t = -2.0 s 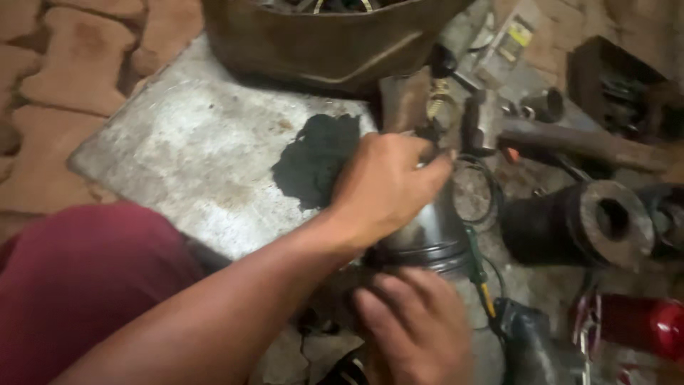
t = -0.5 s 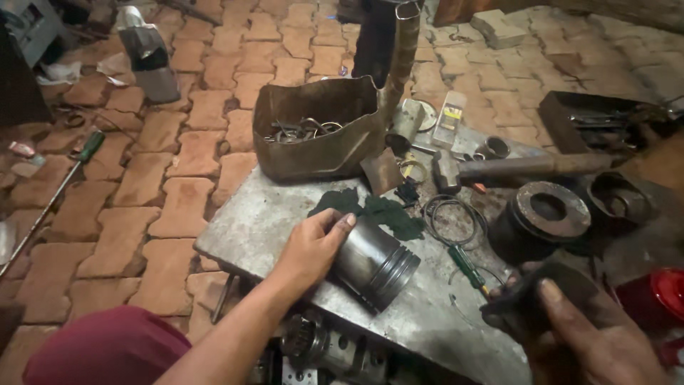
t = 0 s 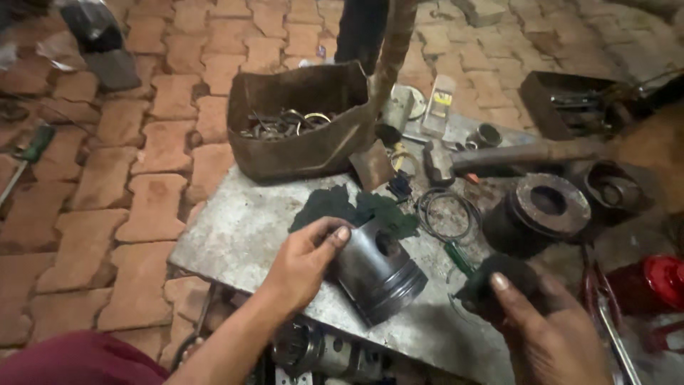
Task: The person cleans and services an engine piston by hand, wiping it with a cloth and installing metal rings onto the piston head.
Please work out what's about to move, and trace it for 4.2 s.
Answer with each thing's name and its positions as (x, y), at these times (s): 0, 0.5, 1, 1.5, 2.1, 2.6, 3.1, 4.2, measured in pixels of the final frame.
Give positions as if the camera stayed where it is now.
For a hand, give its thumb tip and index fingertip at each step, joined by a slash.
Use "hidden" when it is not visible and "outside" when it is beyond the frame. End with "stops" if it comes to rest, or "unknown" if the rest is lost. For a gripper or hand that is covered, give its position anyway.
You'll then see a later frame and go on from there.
shiny grooved metal piston: (376, 272) (372, 264) (365, 257) (365, 263) (368, 275) (366, 276) (364, 279) (379, 281)
dark folded sandpaper: (498, 284) (443, 309) (423, 307) (431, 319) (419, 321) (406, 323) (429, 320) (418, 318)
left hand: (343, 234)/(352, 236) (347, 214)/(356, 224) (363, 203)/(360, 221) (380, 208)/(361, 218) (392, 233)/(366, 235) (390, 229)/(372, 229) (391, 229)/(372, 234) (397, 232)/(379, 238)
right hand: (504, 279)/(499, 261) (441, 302)/(435, 279) (427, 310)/(422, 285) (430, 323)/(428, 305) (428, 325)/(426, 301) (416, 334)/(403, 296) (432, 318)/(429, 294) (419, 323)/(409, 286)

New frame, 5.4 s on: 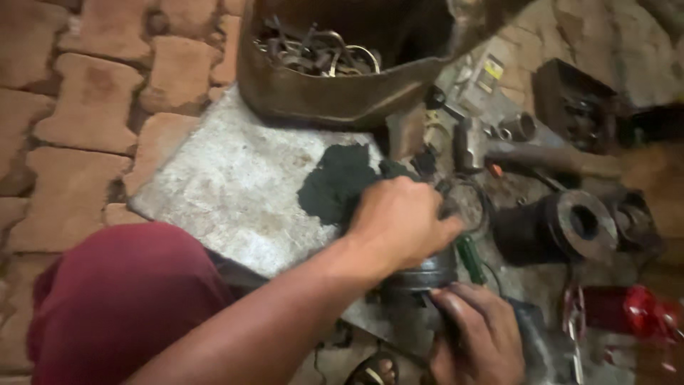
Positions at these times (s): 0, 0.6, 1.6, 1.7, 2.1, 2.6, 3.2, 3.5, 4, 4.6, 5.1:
dark folded sandpaper: (445, 319) (457, 314) (473, 326) (473, 322) (473, 325) (461, 332) (474, 319) (453, 320) (453, 321) (467, 310) (456, 318)
left hand: (460, 225)/(425, 218) (449, 218)/(426, 223) (449, 216)/(430, 207) (450, 216)/(431, 209) (448, 211)/(427, 210) (450, 213)/(428, 210) (453, 212)/(430, 209) (451, 215)/(431, 211) (453, 210)/(435, 203) (459, 205)/(440, 198) (458, 209)/(434, 207)
right hand: (448, 323)/(445, 295) (467, 324)/(472, 300) (475, 319)/(475, 297) (469, 320)/(470, 296) (474, 334)/(479, 307) (459, 339)/(459, 307) (469, 318)/(474, 301) (468, 316)/(465, 299) (462, 313)/(458, 293) (460, 313)/(470, 284) (448, 326)/(460, 289)

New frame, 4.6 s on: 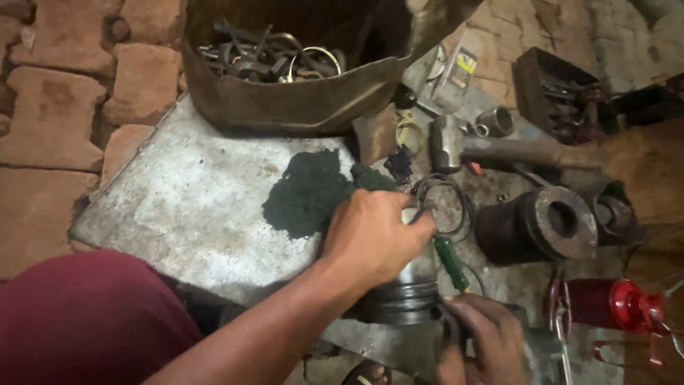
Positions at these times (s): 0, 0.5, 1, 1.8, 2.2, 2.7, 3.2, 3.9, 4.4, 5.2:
shiny grooved metal piston: (402, 287) (405, 291) (403, 286) (406, 287) (413, 289) (426, 276) (416, 285) (411, 283) (408, 283) (406, 277)
dark folded sandpaper: (451, 325) (439, 335) (420, 327) (470, 318) (465, 322) (460, 327) (455, 330) (448, 328) (442, 316) (410, 297)
left hand: (433, 215)/(416, 207) (434, 219)/(410, 217) (432, 218)/(409, 217) (436, 220)/(413, 219) (439, 215)/(416, 220) (445, 214)/(417, 227) (441, 211)/(417, 221) (438, 212)/(416, 214) stops
right hand: (445, 328)/(453, 297) (432, 343)/(441, 304) (428, 339)/(421, 308) (457, 330)/(451, 299) (454, 316)/(447, 291) (453, 322)/(443, 297) (474, 340)/(459, 309) (457, 337)/(444, 304) (465, 338)/(448, 299) (424, 338)/(408, 303)

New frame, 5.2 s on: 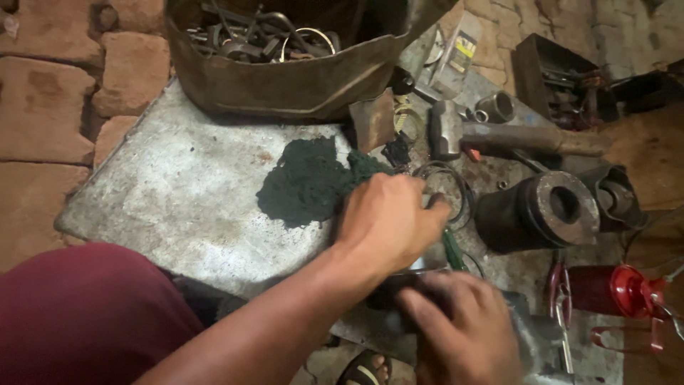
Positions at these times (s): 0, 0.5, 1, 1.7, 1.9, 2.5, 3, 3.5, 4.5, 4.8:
shiny grooved metal piston: (415, 269) (412, 274) (412, 266) (412, 268) (408, 270) (431, 276) (411, 259) (408, 265) (397, 242) (398, 248)
dark folded sandpaper: (419, 291) (441, 303) (539, 365) (595, 317) (585, 280) (554, 276) (578, 286) (607, 283) (451, 296) (459, 295)
left hand: (448, 203)/(423, 204) (448, 203)/(424, 199) (449, 198)/(429, 190) (423, 195)/(405, 218) (400, 206)/(393, 231) (452, 202)/(411, 220) (431, 181)/(388, 208) (424, 198)/(389, 220) (405, 173)/(381, 205) (399, 175)/(373, 209)
right hand: (435, 333)/(417, 297) (446, 337)/(428, 297) (560, 380)/(561, 343) (580, 317)/(594, 287) (585, 294)/(588, 267) (559, 288)/(564, 268) (583, 301)/(585, 272) (611, 300)/(601, 279) (472, 308)/(450, 269) (468, 307)/(450, 271)

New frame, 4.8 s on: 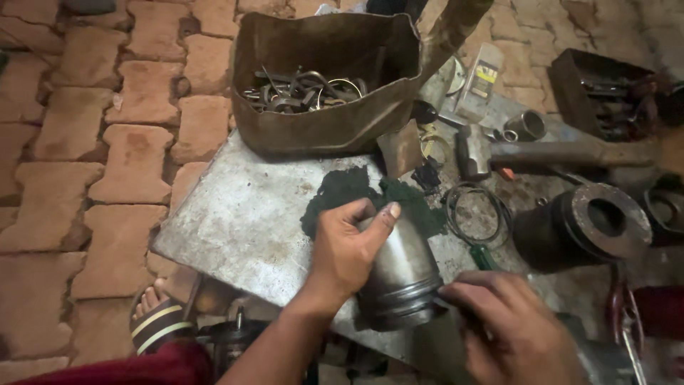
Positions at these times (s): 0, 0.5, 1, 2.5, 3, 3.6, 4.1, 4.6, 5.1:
shiny grooved metal piston: (398, 272) (388, 272) (386, 275) (404, 274) (399, 290) (403, 287) (401, 286) (396, 293) (400, 292)
dark folded sandpaper: (462, 314) (421, 329) (454, 320) (485, 307) (446, 333) (441, 338) (407, 346) (456, 329) (457, 327)
left hand: (394, 208)/(375, 238) (387, 211)/(375, 237) (383, 216)/(377, 237) (397, 214)/(394, 239) (425, 214)/(391, 206) (414, 218)/(399, 222) (415, 220)/(399, 221) (414, 221)/(397, 224) (414, 217)/(400, 219)
right hand: (473, 326)/(451, 291) (455, 337)/(437, 310) (457, 324)/(448, 296) (465, 310)/(477, 288) (444, 336)/(437, 307) (455, 345)/(433, 316) (438, 355)/(419, 316) (472, 330)/(447, 299) (467, 341)/(445, 302)

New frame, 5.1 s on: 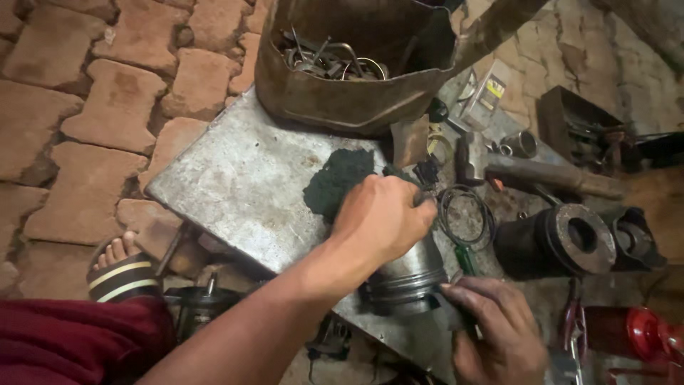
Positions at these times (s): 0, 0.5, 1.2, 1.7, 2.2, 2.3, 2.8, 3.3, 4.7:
shiny grooved metal piston: (406, 272) (406, 270) (408, 266) (410, 268) (408, 264) (412, 262) (410, 268) (406, 268) (428, 272)
dark folded sandpaper: (455, 310) (455, 307) (420, 316) (458, 306) (429, 314) (414, 320) (473, 299) (446, 316) (517, 298)
left hand: (433, 202)/(414, 204) (429, 200)/(410, 208) (428, 196)/(410, 206) (430, 197)/(412, 205) (432, 196)/(416, 203) (433, 197)/(416, 202) (435, 199)/(418, 202) (429, 199)/(412, 204) (447, 207)/(413, 219)
right hand: (460, 325)/(448, 286) (460, 316)/(453, 285) (436, 321)/(420, 289) (458, 313)/(455, 281) (440, 319)/(427, 288) (424, 322)/(408, 294) (476, 304)/(473, 277) (456, 332)/(447, 301) (529, 295)/(524, 268)

